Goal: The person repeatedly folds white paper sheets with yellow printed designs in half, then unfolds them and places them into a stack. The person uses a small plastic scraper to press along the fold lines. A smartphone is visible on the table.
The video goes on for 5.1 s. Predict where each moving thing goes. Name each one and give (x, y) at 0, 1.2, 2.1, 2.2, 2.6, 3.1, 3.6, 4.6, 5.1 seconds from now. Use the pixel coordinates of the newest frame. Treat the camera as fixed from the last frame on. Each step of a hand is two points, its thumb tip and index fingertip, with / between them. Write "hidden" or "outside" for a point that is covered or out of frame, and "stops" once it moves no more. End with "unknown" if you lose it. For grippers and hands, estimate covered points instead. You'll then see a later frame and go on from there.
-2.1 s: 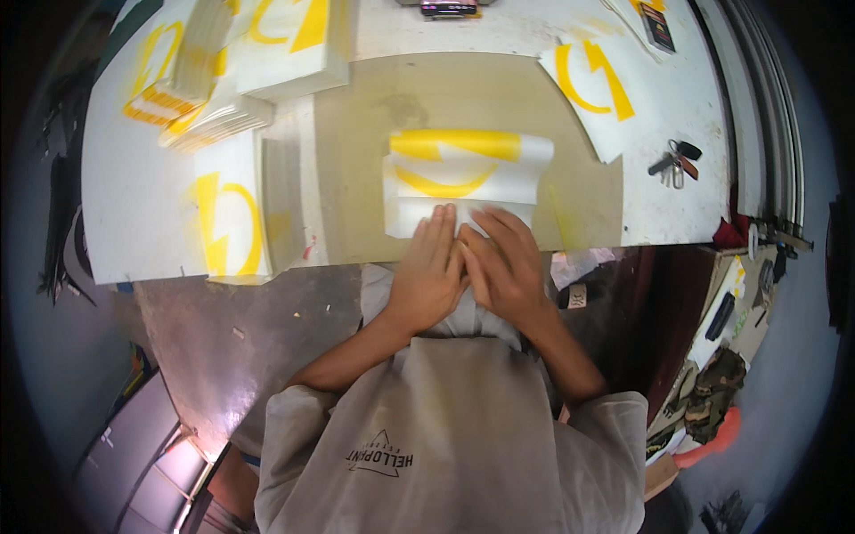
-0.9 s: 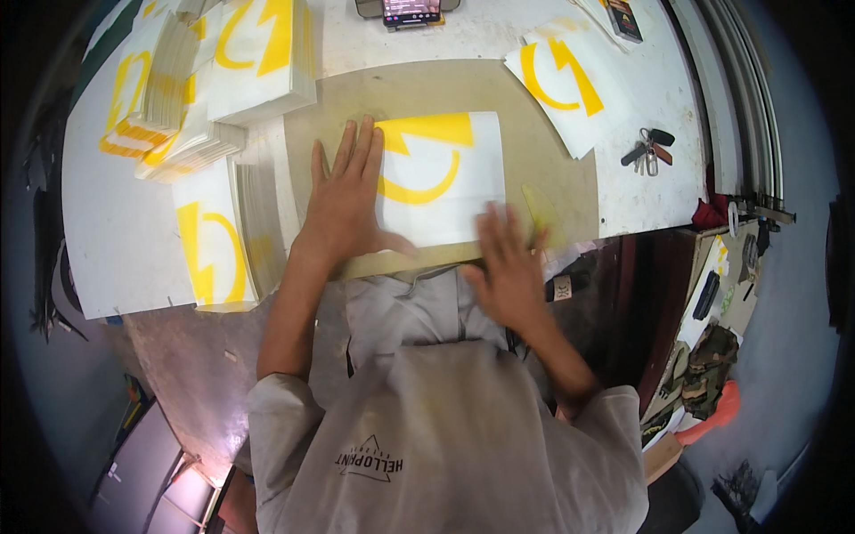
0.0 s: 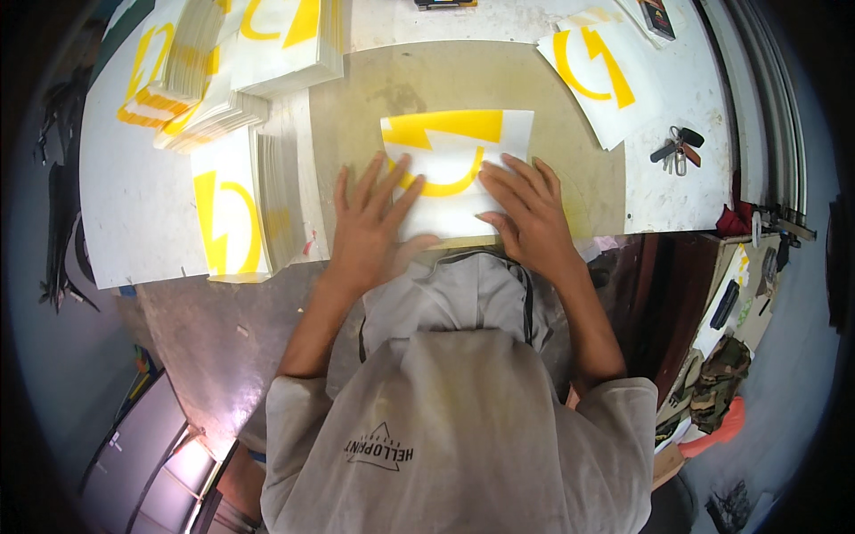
translucent yellow plastic scraper: (566, 202) (566, 202) (566, 202) (566, 202) (566, 202) (566, 202) (566, 202) (538, 175) (494, 167)
left hand: (427, 223)/(425, 181) (428, 237)/(432, 213) (416, 222)/(426, 197) (399, 225)/(407, 203) (396, 224)/(405, 202) (463, 246)/(464, 214) (457, 203)/(432, 141) (468, 207)/(427, 142) (459, 173)/(450, 136)
right hand: (493, 208)/(487, 180) (488, 232)/(484, 213) (479, 224)/(475, 203) (473, 225)/(470, 203) (518, 221)/(516, 201) (487, 183)/(487, 144) (454, 158)/(460, 113) (518, 199)/(523, 175) (517, 198)/(516, 174)

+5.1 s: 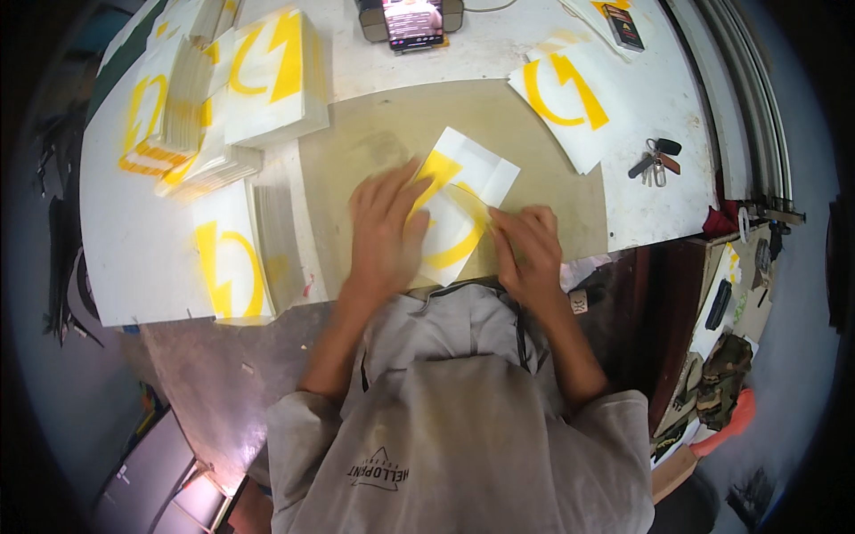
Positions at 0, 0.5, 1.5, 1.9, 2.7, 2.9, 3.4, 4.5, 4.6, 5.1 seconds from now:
white paper bag with yellow logo: (450, 208) (449, 209) (430, 190) (431, 188) (239, 237) (237, 255) stops
white paper bag with yellow logo: (568, 100) (568, 100) (568, 100) (568, 100) (567, 99) (566, 101) (440, 207) (447, 235) (448, 234) (441, 197)
translucent yellow plastic scraper: (473, 206) (437, 276) (513, 239) (531, 234) (552, 224) (552, 224) (552, 224) hidden hidden hidden
left hand: (440, 214)/(431, 178) (434, 197)/(442, 166) (432, 246)/(432, 197) (441, 248)/(443, 212) (241, 322)/(243, 304) (242, 319)/(233, 299) (390, 195)/(409, 175) (365, 236)/(353, 219) (386, 244)/(394, 236) (406, 234)/(404, 189)
right hand: (499, 231)/(495, 209) (488, 296)/(470, 278) (533, 258)/(539, 236) (543, 257)/(552, 237) (577, 148)/(574, 140) (589, 147)/(590, 145) (496, 277)/(494, 259) (514, 223)/(481, 217) (505, 220)/(477, 220) (497, 232)/(492, 177)

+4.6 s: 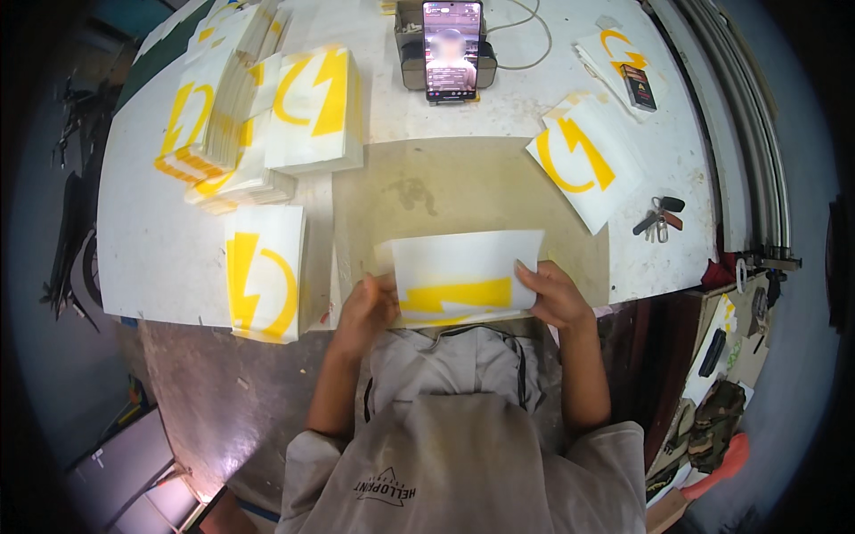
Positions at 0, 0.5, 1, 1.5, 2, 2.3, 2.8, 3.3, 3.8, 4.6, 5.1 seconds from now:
white paper bag with yellow logo: (465, 278) (462, 243) (456, 259) (455, 247) stops
left hand: (407, 281)/(413, 275) (427, 274)/(428, 232) (423, 288)/(428, 276) (420, 286)/(427, 277) (422, 283)/(429, 273) stops
right hand: (517, 269)/(491, 266) (509, 280)/(509, 228) (457, 143)/(461, 126) (430, 147)/(434, 115) (430, 154)/(435, 128) (431, 154)/(436, 126) (429, 152)/(437, 126) (430, 151)/(438, 124) (434, 146)/(438, 120) (448, 101)/(456, 76) (479, 135)/(487, 103)

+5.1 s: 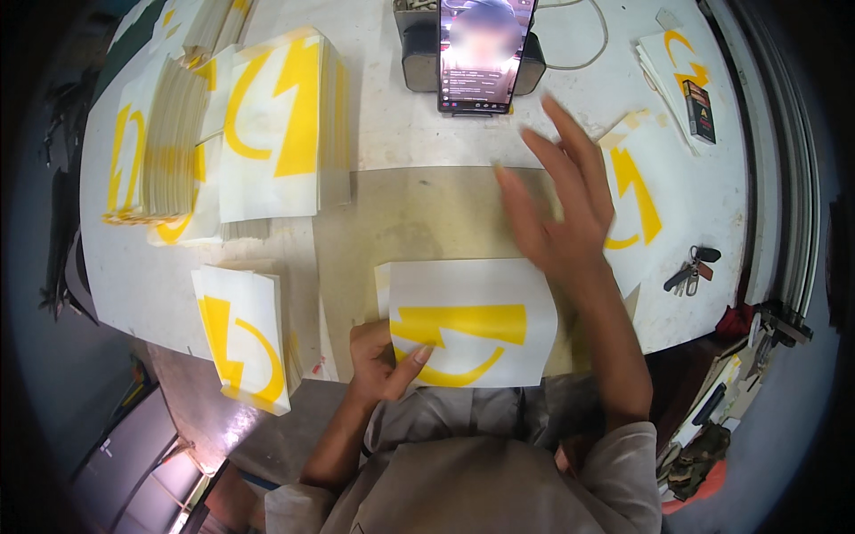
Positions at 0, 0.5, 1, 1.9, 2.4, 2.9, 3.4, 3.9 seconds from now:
white paper bag with yellow logo: (470, 323) (470, 322) (469, 307) (465, 296) stops
left hand: (424, 344)/(432, 334) (423, 338)/(434, 324) (407, 367)/(424, 296) (423, 322)/(399, 309) (455, 344)/(469, 327) (460, 383)/(456, 338) (457, 378)/(451, 338) (459, 349)/(457, 315)
right hand: (510, 172)/(528, 135) (531, 351)/(525, 329) (532, 363)/(526, 330) (512, 299)/(514, 294) (525, 347)/(534, 333) (485, 368)/(492, 344) (527, 372)/(547, 347) (563, 250)/(569, 211)

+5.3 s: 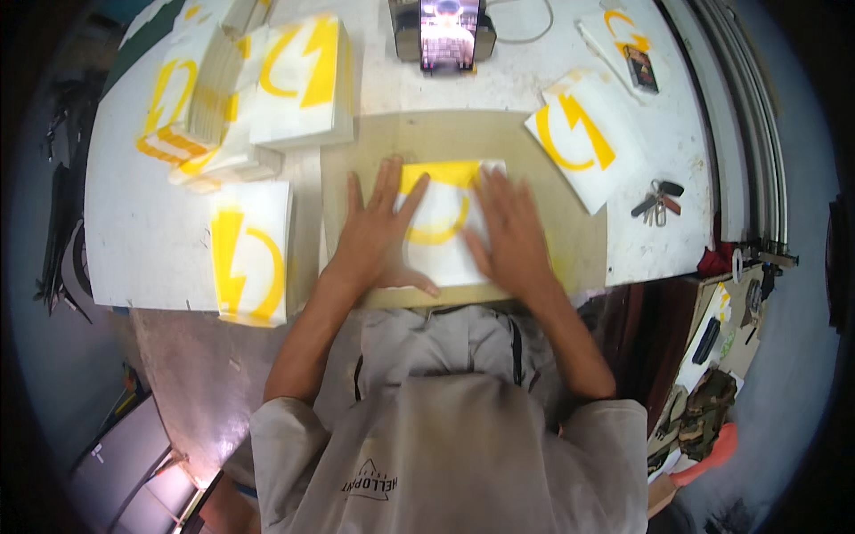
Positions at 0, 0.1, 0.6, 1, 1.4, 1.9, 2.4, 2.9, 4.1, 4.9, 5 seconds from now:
white paper bag with yellow logo: (448, 224) (453, 224) (464, 239) (464, 218) (463, 220) (463, 218) (464, 218) (466, 218) (456, 228) stops
translucent yellow plastic scraper: (560, 263) (560, 263) (560, 263) (560, 263) (560, 263) (560, 263) (560, 263) hidden hidden (518, 237) (492, 257)
left hand: (435, 293)/(421, 176) (437, 288)/(436, 177) (425, 273)/(439, 247) (447, 272)/(446, 240) (444, 276)/(445, 247) (444, 270)/(447, 245) (439, 257)/(450, 235) (468, 282)/(469, 247) (468, 263)/(430, 197) (465, 257)/(426, 192) (465, 257)/(429, 193)
right hand: (467, 229)/(478, 182) (459, 260)/(464, 213) (491, 265)/(482, 246) (475, 274)/(480, 237) (474, 280)/(481, 244) (475, 272)/(479, 245) (487, 258)/(481, 239) (529, 252)/(527, 236) (514, 237)/(539, 200) (511, 252)/(516, 236) (515, 277)/(519, 263)

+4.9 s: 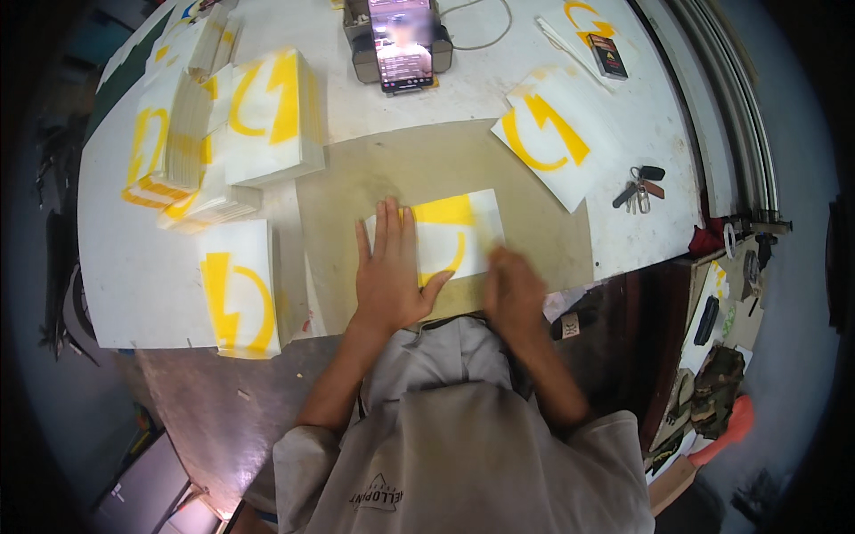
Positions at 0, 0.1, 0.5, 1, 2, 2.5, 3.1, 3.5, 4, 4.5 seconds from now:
white paper bag with yellow logo: (437, 238) (436, 237) (453, 236) (451, 235) (440, 240) (428, 245) (427, 245) (429, 247) (404, 251) (402, 248)
translucent yellow plastic scraper: (497, 244) (474, 268) (475, 231) (438, 296) (466, 312) (505, 249) stops
left hand: (448, 270)/(402, 210) (448, 270)/(405, 212) (445, 244)/(425, 208) (431, 224)/(438, 191) (426, 277)/(430, 238) (459, 291)/(478, 256) (448, 279)/(470, 248) (394, 294)/(405, 270) (438, 292)/(437, 268) (408, 293)/(430, 270)
right hand: (493, 259)/(496, 243) (500, 284)/(503, 270) (500, 253)/(498, 236) (481, 308)/(470, 292) (502, 319)/(493, 313) (518, 272)/(520, 253) (479, 301)/(481, 285) (476, 293)/(482, 277) (461, 297)/(468, 274) (461, 299)/(468, 274)

